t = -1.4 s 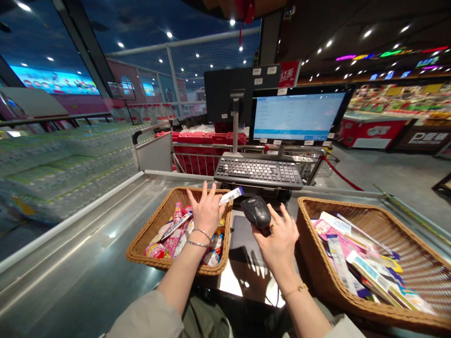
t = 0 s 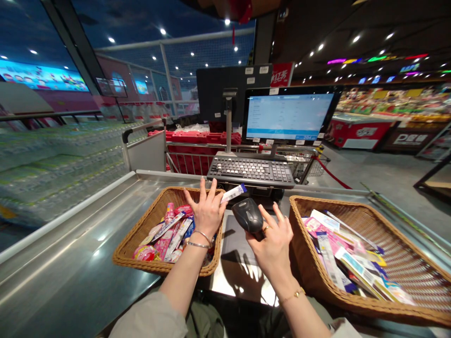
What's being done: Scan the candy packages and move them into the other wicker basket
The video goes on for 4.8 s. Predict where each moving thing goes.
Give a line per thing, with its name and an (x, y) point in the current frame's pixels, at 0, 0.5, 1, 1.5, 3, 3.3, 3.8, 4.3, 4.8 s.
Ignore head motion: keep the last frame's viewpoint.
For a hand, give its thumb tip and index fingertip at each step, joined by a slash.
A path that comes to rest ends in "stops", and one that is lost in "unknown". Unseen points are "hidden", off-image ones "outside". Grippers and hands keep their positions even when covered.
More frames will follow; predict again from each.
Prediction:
black handheld barcode scanner: (248, 215) (247, 216) (248, 215) (255, 215) (315, 221) (339, 224) (377, 235) (412, 246) (440, 256)
white candy pack with dark blue end: (233, 193) (233, 194) (234, 193) (237, 193) (278, 194) (288, 197) (304, 202) (312, 212) (330, 219)
left hand: (226, 200)/(225, 196) (225, 200)/(225, 196) (226, 200)/(226, 196) (230, 200)/(230, 196) (277, 204)/(274, 198) (289, 207)/(286, 200) (306, 212)/(304, 205) (314, 214)/(316, 209) (328, 216)/(338, 208)
right hand: (252, 231)/(252, 226) (251, 231)/(250, 223) (252, 231)/(252, 223) (258, 230)/(259, 223) (314, 234)/(320, 222) (333, 236)/(347, 227) (367, 246)/(388, 239) (392, 253)/(408, 254) (414, 257)/(429, 264)

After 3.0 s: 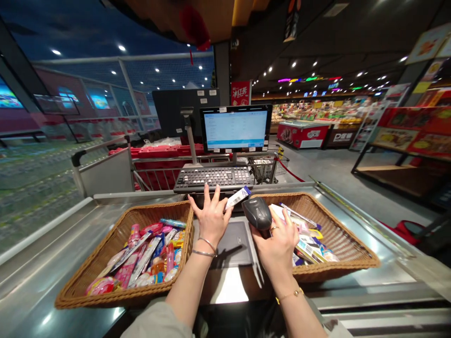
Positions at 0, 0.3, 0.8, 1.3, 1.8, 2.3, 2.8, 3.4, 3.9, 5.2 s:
black handheld barcode scanner: (258, 214) (274, 213) (299, 216) (320, 218) (334, 222) (319, 220) (278, 216) (228, 217) (210, 220) (204, 222)
white candy pack with dark blue end: (237, 197) (246, 198) (260, 200) (268, 208) (282, 211) (278, 213) stops
left hand: (231, 206)/(230, 202) (241, 207)/(239, 201) (255, 208)/(253, 203) (262, 209)/(263, 204) (273, 208)/(279, 200) (265, 209)/(257, 190) (239, 213)/(230, 194) (196, 223)/(189, 206) (171, 232)/(166, 217) (168, 234)/(173, 222)
right hand: (258, 225)/(262, 214) (270, 224)/(279, 214) (293, 226)/(306, 218) (309, 227)/(320, 226) (321, 227)/(332, 229) (308, 227)/(322, 224) (271, 225)/(284, 216) (225, 228)/(232, 218) (208, 230)/(214, 222) (204, 233)/(206, 226)

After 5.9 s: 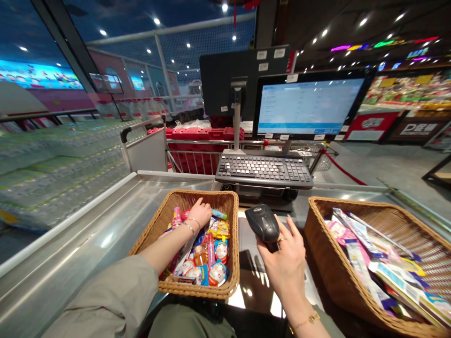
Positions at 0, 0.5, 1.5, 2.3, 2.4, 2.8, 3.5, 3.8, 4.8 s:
black handheld barcode scanner: (262, 223) (263, 224) (263, 225) (264, 226) (265, 226) (265, 226) (268, 226) (268, 226) (282, 227)
light blue candy tube with green cap: (216, 213) (217, 212) (213, 226) (218, 235) (217, 235) (204, 209) (214, 207) (222, 210) (244, 214)
left hand: (209, 212)/(210, 214) (212, 209)/(212, 211) (200, 221)/(208, 220) (203, 225)/(211, 223) (204, 226)/(210, 220) (205, 217)/(203, 209) (215, 216)/(216, 214) (214, 217)/(216, 215) (230, 218)/(230, 209)
right hand: (264, 237)/(264, 228) (265, 237)/(266, 227) (264, 240)/(266, 232) (265, 240)/(266, 232) (265, 241)/(267, 232) (266, 241)/(267, 232) (268, 240)/(269, 231) (269, 240)/(270, 232) (282, 243)/(285, 230)

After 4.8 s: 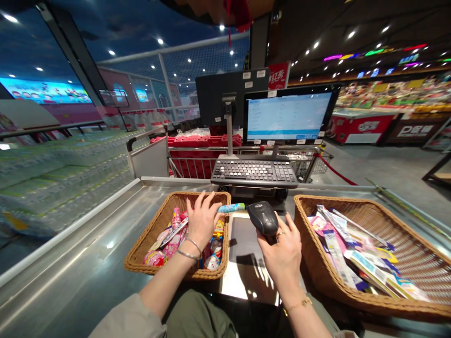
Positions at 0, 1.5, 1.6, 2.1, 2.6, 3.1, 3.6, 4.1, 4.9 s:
black handheld barcode scanner: (263, 218) (267, 221) (266, 221) (267, 221) (272, 221) (294, 224) (335, 229) (382, 236) (425, 247)
light blue candy tube with green cap: (230, 207) (241, 199) (241, 199) (241, 198) (244, 198) (262, 199) (287, 203) (312, 210) (351, 276)
left hand: (221, 213)/(221, 206) (234, 206)/(231, 200) (234, 205)/(231, 200) (235, 206)/(231, 200) (237, 206)/(234, 199) (256, 207)/(251, 200) (280, 210)/(276, 202) (303, 216)/(300, 208) (334, 237)/(357, 230)
right hand: (262, 231)/(266, 221) (268, 236)/(271, 223) (267, 236)/(271, 223) (268, 235)/(269, 225) (273, 235)/(276, 223) (295, 239)/(300, 225) (331, 241)/(346, 228) (372, 248)/(394, 238) (404, 253)/(422, 254)

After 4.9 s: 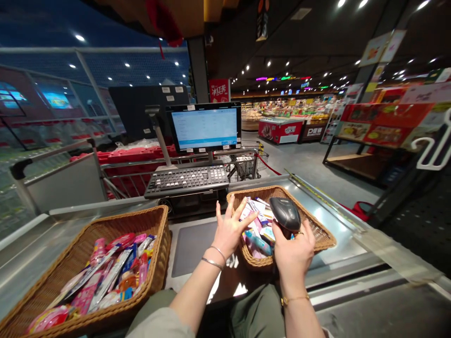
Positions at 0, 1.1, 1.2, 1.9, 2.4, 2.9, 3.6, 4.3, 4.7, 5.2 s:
black handheld barcode scanner: (285, 214) (220, 218) (212, 219) (177, 230) stops
right hand: (275, 222)/(287, 219) (213, 231)/(226, 219) (206, 233)/(218, 220) (172, 243)/(182, 232) (170, 243)/(179, 234) (171, 240)/(180, 232) stops

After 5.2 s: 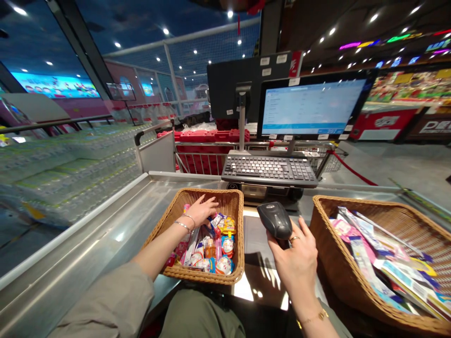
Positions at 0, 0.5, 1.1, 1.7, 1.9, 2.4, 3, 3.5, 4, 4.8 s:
black handheld barcode scanner: (275, 221) (275, 221) (276, 221) (276, 223) (278, 223) (283, 225) (292, 228) (297, 230) (294, 232) (291, 233)
blue and red candy stick pack: hidden (218, 219) (215, 221) (219, 211) (221, 208) (239, 206) (256, 204) (265, 204) stops
left hand: (211, 224)/(213, 218) (216, 225)/(217, 217) (209, 223)/(211, 219) (214, 213)/(214, 209) (214, 212)/(215, 207) (232, 212)/(232, 203) (248, 210)/(248, 200) (258, 209)/(257, 200) stops
right hand: (272, 232)/(276, 226) (273, 233)/(278, 225) (273, 233)/(277, 229) (275, 235)/(278, 229) (276, 236)/(280, 230) (283, 240)/(286, 233) (294, 243)/(295, 235) (300, 246)/(301, 236) (297, 247)/(298, 238) (296, 249)/(296, 238)

